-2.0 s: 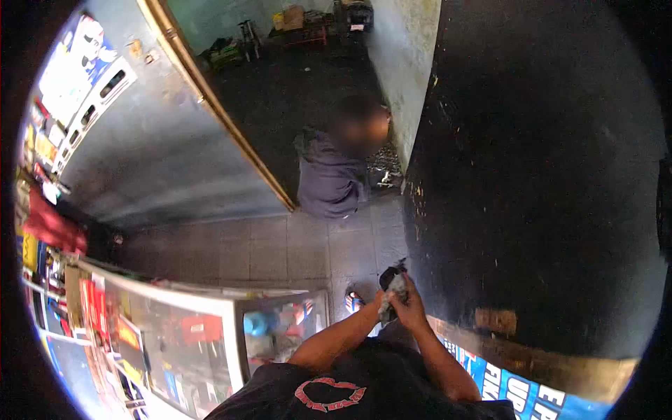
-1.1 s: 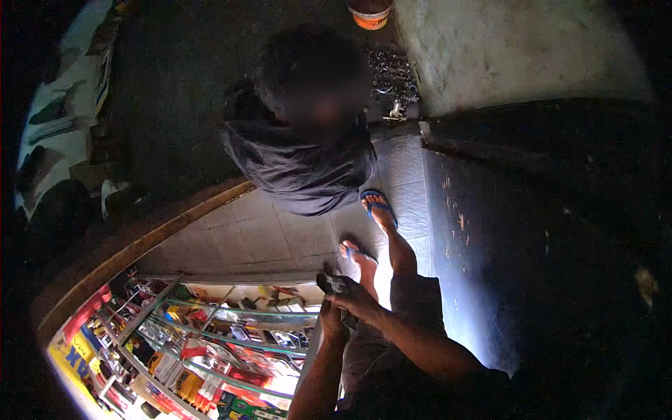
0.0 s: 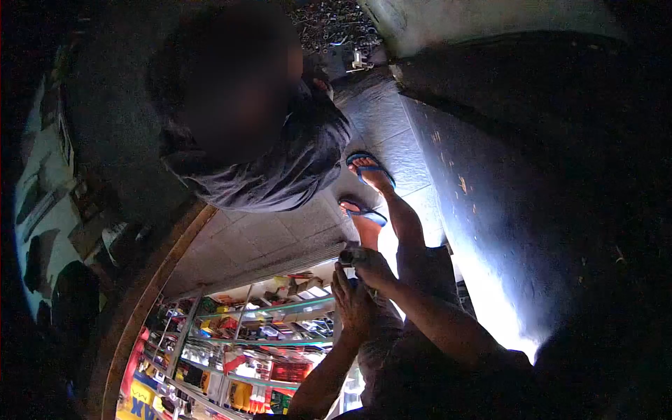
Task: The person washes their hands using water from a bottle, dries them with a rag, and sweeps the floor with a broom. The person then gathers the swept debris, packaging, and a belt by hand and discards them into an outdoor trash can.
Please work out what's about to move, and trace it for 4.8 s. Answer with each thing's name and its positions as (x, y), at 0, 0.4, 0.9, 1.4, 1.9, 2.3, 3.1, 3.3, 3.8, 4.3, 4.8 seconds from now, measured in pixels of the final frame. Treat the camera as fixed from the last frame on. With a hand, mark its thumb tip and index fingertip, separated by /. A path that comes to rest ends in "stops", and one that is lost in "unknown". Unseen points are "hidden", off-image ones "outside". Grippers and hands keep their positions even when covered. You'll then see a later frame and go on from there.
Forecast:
grey rag: (351, 260) (363, 239) (350, 261) (341, 263) (357, 278) (362, 325) (297, 377) (258, 418) outside outside outside
left hand: (370, 284)/(358, 265) (378, 274)/(367, 251) (396, 293)/(380, 269) (395, 300)/(388, 286) (401, 314)/(389, 299) (429, 320)/(425, 312) (279, 382)/(273, 368) outside/(239, 413) outside outside outside
right hand: (353, 261)/(351, 256) (364, 238)/(359, 238) (361, 279)/(358, 266) (359, 271)/(357, 255) (356, 289)/(354, 279) (358, 358)/(351, 338) (262, 410)/(271, 405) outside outside outside outside

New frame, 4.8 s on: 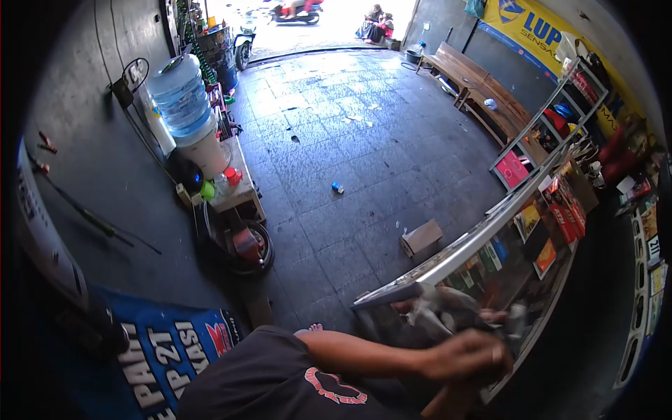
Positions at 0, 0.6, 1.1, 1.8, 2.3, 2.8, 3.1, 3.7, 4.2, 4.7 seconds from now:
grey rag: (452, 317) (397, 175) (377, 86) (316, 88) (325, 89) (290, 68) (229, 99) hidden hidden hidden
left hand: (497, 343)/(497, 362) (398, 176)/(405, 170) (359, 98)/(367, 90) (312, 88)/(319, 89) (320, 83)/(329, 86) (288, 69)/(293, 69) (232, 95)/(227, 103) (263, 83)/(258, 86) (289, 83)/(287, 86) (336, 65)/(334, 68)
right hand: (510, 330)/(502, 307) (435, 187)/(400, 179) (357, 84)/(363, 80) (317, 76)/(313, 79) (346, 64)/(335, 65) (289, 63)/(289, 66) (306, 100)/(311, 104) (308, 126)/(306, 130) (377, 68)/(377, 69) (386, 98)/(384, 101)

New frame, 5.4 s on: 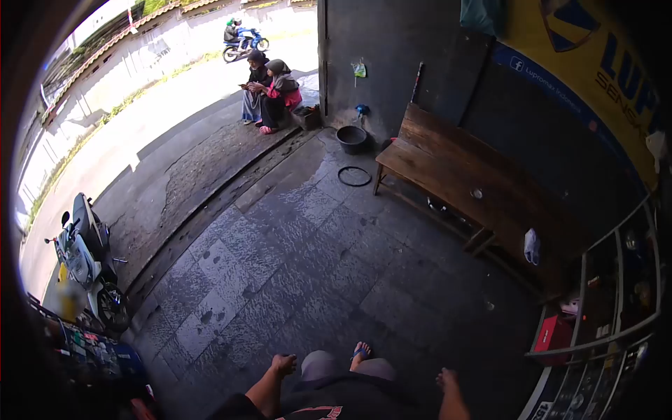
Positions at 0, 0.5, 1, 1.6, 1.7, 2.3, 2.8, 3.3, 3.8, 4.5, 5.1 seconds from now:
red broom with patterned handle: (417, 86) (417, 86) (417, 86) (417, 86) (417, 86) (417, 86) (399, 95) (334, 66) (313, 98) (338, 256) (355, 373)
left hand: (295, 353)/(296, 354) (287, 275)/(289, 281) (286, 159)/(287, 168) (263, 136)/(265, 140) (255, 125)/(257, 129) (280, 128)/(280, 135) (271, 96)/(270, 101) (286, 152)/(289, 157) (359, 194)/(364, 194) (453, 254)/(451, 250) (422, 291)/(420, 288)
right hand: (441, 367)/(440, 369) (399, 223)/(399, 225) (388, 165)/(390, 171) (341, 118)/(343, 122) (341, 122)/(344, 126) (388, 93)/(393, 95) (428, 78)/(431, 81) (350, 71)/(351, 72) (327, 96)/(324, 100) (327, 183)/(321, 188) (311, 340)/(309, 334)

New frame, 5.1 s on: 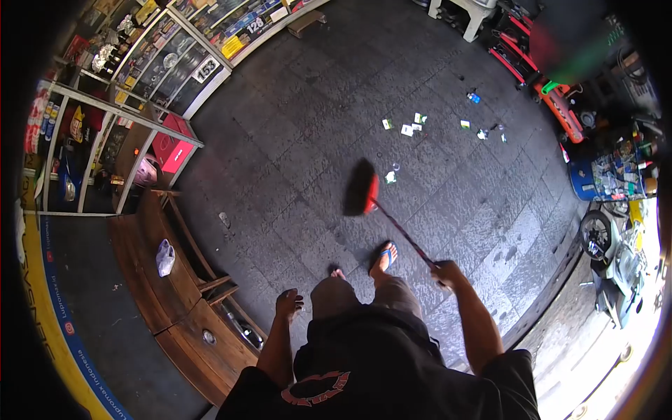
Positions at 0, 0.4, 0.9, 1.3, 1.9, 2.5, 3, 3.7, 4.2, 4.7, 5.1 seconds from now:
red broom with patterned handle: (394, 224) (416, 188) (413, 147) (364, 54) (327, 5) (411, 28) outside (462, 29) (498, 58) (530, 88) (507, 100)
left hand: (296, 289)/(297, 290) (306, 283)/(309, 287) (253, 149)/(255, 152) (266, 130)/(267, 136) (252, 107)/(253, 116) (291, 25)/(292, 27) (322, 4)/(320, 8) outside outside outside (484, 10)/(481, 12)
right hand: (431, 266)/(431, 272) (468, 250)/(464, 249) (438, 176)/(438, 184) (389, 65)/(392, 70) (337, 1)/(338, 2) (413, 20)/(412, 25) outside (437, 8)/(439, 13) (494, 46)/(494, 46) (518, 55)/(520, 66) (489, 64)/(498, 71)

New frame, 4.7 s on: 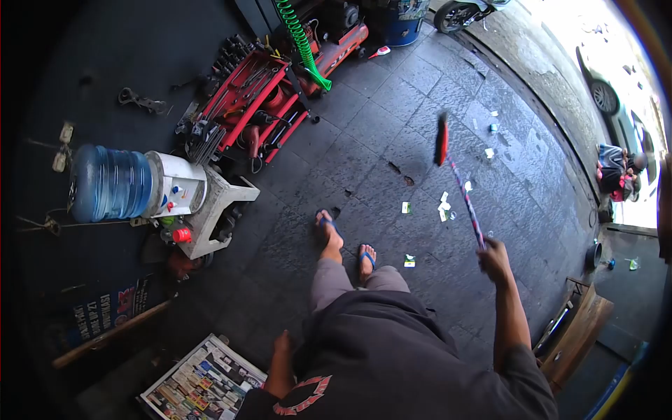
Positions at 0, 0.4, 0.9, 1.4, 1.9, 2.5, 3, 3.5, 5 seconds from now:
red broom with patterned handle: (462, 191) (443, 200) (328, 109) (441, 90) (408, 27) (488, 69) (458, 238) (509, 169) (563, 106)
left hand: (285, 324)/(291, 332) (263, 221)/(267, 225) (256, 168)/(258, 174) (273, 172)/(275, 178) (282, 139)/(283, 146) (302, 147)/(298, 152) (354, 58)/(351, 65) (387, 61)/(382, 66) (488, 57)/(485, 61)
right hand: (480, 249)/(479, 236) (448, 260)/(454, 246) (358, 158)/(360, 156) (441, 130)/(446, 128) (413, 42)/(411, 42) (478, 105)/(482, 106) (414, 230)/(422, 239) (493, 161)/(494, 165) (558, 110)/(558, 111)

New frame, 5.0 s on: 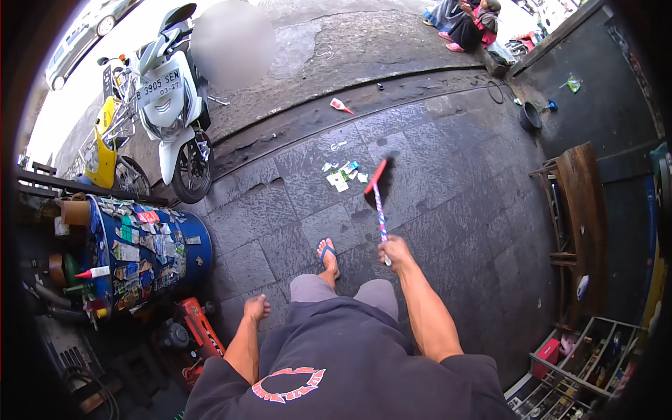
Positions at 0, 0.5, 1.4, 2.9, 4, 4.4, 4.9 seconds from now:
red broom with patterned handle: (380, 210) (369, 135) (334, 115) (309, 85) (325, 69) (334, 70) (327, 80)
left hand: (263, 292)/(267, 296) (264, 264)/(269, 269) (359, 255)/(365, 257) (313, 211)/(320, 214) (314, 198)/(321, 202) stops
right hand: (380, 244)/(381, 239) (410, 188)/(406, 176) (398, 109)/(385, 110) (364, 81)/(355, 81) (381, 71)/(374, 71) (400, 75)/(393, 73) (403, 83)/(392, 83)

